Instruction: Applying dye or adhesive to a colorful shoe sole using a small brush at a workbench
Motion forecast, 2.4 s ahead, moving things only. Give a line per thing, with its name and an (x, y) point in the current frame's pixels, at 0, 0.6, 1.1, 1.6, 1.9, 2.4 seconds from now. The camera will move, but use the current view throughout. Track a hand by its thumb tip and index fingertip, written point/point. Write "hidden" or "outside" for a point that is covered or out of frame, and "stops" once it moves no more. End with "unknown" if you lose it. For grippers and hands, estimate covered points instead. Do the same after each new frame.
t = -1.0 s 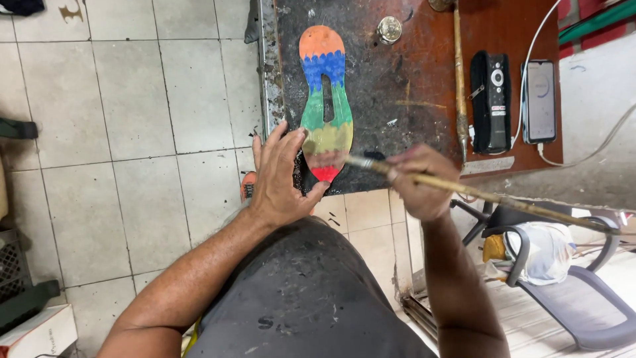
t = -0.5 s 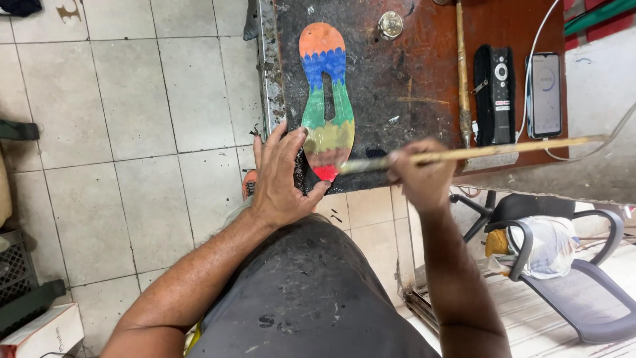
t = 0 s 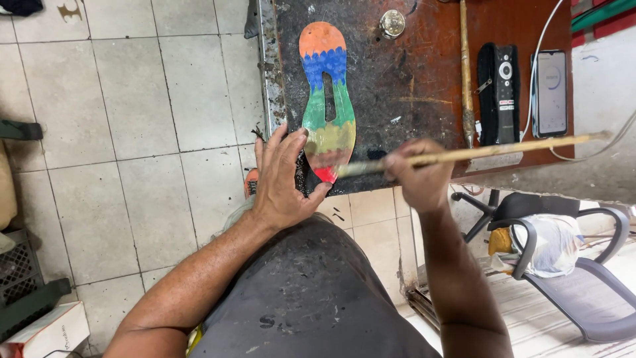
long wooden-handled paintbrush: (473, 153) (435, 179) (447, 190) (455, 189) (496, 199) (468, 142)
right hand: (385, 153)/(395, 160) (376, 139)/(384, 142) (374, 154)/(383, 160) (383, 149)/(390, 154) (420, 177)/(424, 179) (387, 132)/(398, 133)

